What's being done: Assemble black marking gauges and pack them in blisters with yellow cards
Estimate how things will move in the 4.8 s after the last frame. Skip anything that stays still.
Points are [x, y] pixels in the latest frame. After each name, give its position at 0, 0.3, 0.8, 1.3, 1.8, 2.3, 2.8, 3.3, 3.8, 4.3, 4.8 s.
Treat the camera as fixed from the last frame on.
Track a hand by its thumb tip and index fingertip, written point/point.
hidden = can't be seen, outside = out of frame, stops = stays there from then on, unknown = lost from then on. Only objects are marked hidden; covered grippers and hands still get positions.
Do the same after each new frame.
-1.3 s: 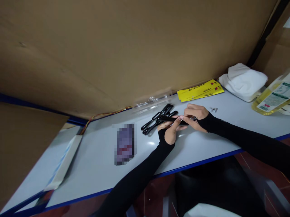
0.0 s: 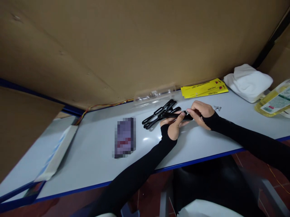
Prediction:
right hand: [188, 110]/[195, 115] [188, 109]/[195, 114] [186, 111]/[194, 115] [187, 109]/[192, 116] [187, 111]/[191, 116] [189, 111]/[190, 115] [187, 112]/[184, 114] [186, 117]/[190, 117] [186, 117]/[189, 115] [185, 116]/[194, 118] [188, 115]/[187, 114]

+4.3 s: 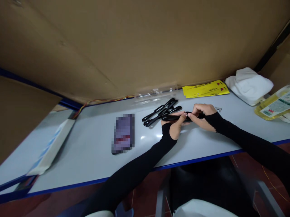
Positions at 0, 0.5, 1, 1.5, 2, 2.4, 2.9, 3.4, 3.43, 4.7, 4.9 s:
right hand: [186, 115]/[196, 118] [190, 114]/[188, 113] [191, 117]/[184, 116] [195, 117]/[191, 117] [194, 118]/[191, 116] [196, 118]/[186, 113] [196, 118]/[185, 112] [195, 119]/[186, 110] [195, 119]/[185, 109] [193, 118]/[193, 118] [193, 117]/[189, 113]

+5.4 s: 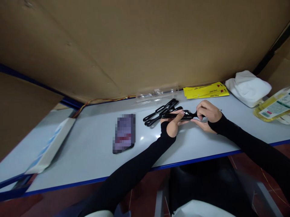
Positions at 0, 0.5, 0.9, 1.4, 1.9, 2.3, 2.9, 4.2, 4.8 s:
left hand: [186, 111]/[183, 111] [189, 112]/[185, 112] [188, 112]/[184, 112] [187, 111]/[184, 110] [186, 111]/[184, 111] [186, 110]/[184, 110] [187, 112]/[184, 111] [190, 114]/[188, 114] [193, 118]/[190, 115]
right hand: [193, 118]/[196, 118] [194, 119]/[185, 111] [194, 119]/[188, 112] [192, 118]/[192, 117] [193, 118]/[189, 116] [192, 118]/[189, 112] [190, 121]/[187, 114] [193, 124]/[190, 115] [192, 120]/[195, 118]

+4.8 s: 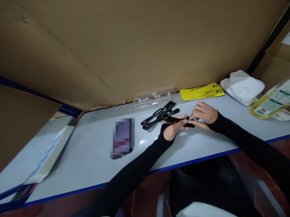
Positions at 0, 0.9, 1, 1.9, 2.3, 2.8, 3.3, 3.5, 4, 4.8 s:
black marking gauge: [186, 122] [187, 111] [189, 109] [191, 104] [200, 95] [192, 102] [187, 110] [192, 104] [191, 115] [185, 130]
clear plastic blister: hidden [153, 99] [153, 99] [160, 96] [157, 92] [185, 103] [183, 123] [171, 131] [169, 132] [187, 138]
left hand: [189, 120]/[186, 117] [168, 103]/[173, 100] [162, 99]/[163, 95] [152, 103]/[157, 98] [161, 103]/[168, 103] [179, 110]/[170, 99] [187, 117]/[184, 105] [180, 121]/[188, 113] [173, 112]/[191, 118] [190, 129]/[195, 124]
right hand: [189, 121]/[191, 119] [190, 109]/[192, 114] [190, 107]/[193, 113] [194, 103]/[197, 109] [203, 95]/[204, 101] [196, 105]/[200, 108] [191, 111]/[193, 114] [196, 108]/[195, 106] [200, 112]/[194, 113] [193, 119]/[187, 118]

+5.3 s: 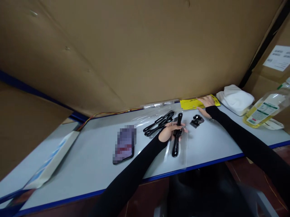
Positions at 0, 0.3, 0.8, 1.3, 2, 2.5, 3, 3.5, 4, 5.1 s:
black marking gauge: [177, 134] [175, 131] [180, 137] [179, 131] [159, 116] [161, 117] [157, 120] hidden hidden hidden
clear plastic blister: [178, 140] [176, 134] [181, 142] [179, 134] [157, 116] [159, 117] [155, 118] [148, 118] hidden hidden
yellow printed card: [198, 102] [198, 104] [197, 106] [199, 105] [207, 111] [206, 113] [186, 121] [178, 119] [174, 125] [171, 127]
left hand: [183, 128]/[185, 126] [182, 127]/[181, 124] [187, 134]/[187, 130] [182, 124]/[181, 122] [159, 111]/[152, 113] [162, 112]/[154, 113] [175, 117]/[170, 117] [169, 114]/[164, 111] [173, 115]/[176, 114] [148, 104]/[150, 102]
right hand: [197, 108]/[196, 100] [195, 106]/[197, 103] [199, 108]/[202, 100] [198, 101]/[204, 96] [203, 108]/[208, 108] [202, 111]/[206, 110] [185, 118]/[190, 118] unknown

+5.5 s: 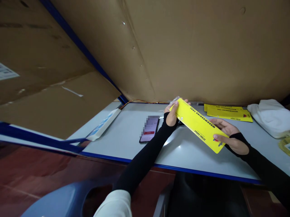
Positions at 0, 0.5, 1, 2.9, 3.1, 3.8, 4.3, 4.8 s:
yellow printed card: [198, 125] [197, 124] [197, 125] hidden [130, 122] stops
clear plastic blister: hidden hidden hidden [175, 112] [175, 112] [198, 108] [204, 107] [205, 135]
left hand: [180, 100]/[182, 100] [182, 102]/[183, 100] [180, 101]/[183, 102] [155, 115]/[149, 106] [173, 111]/[171, 105] [194, 116]/[198, 110] [206, 117]/[196, 107] [208, 129]/[208, 124]
right hand: [213, 135]/[209, 123] [211, 135]/[207, 123] [209, 136]/[207, 124] [213, 126]/[215, 125] [213, 125]/[215, 124] [220, 115]/[221, 116] [220, 118]/[222, 118] [222, 126]/[223, 123]

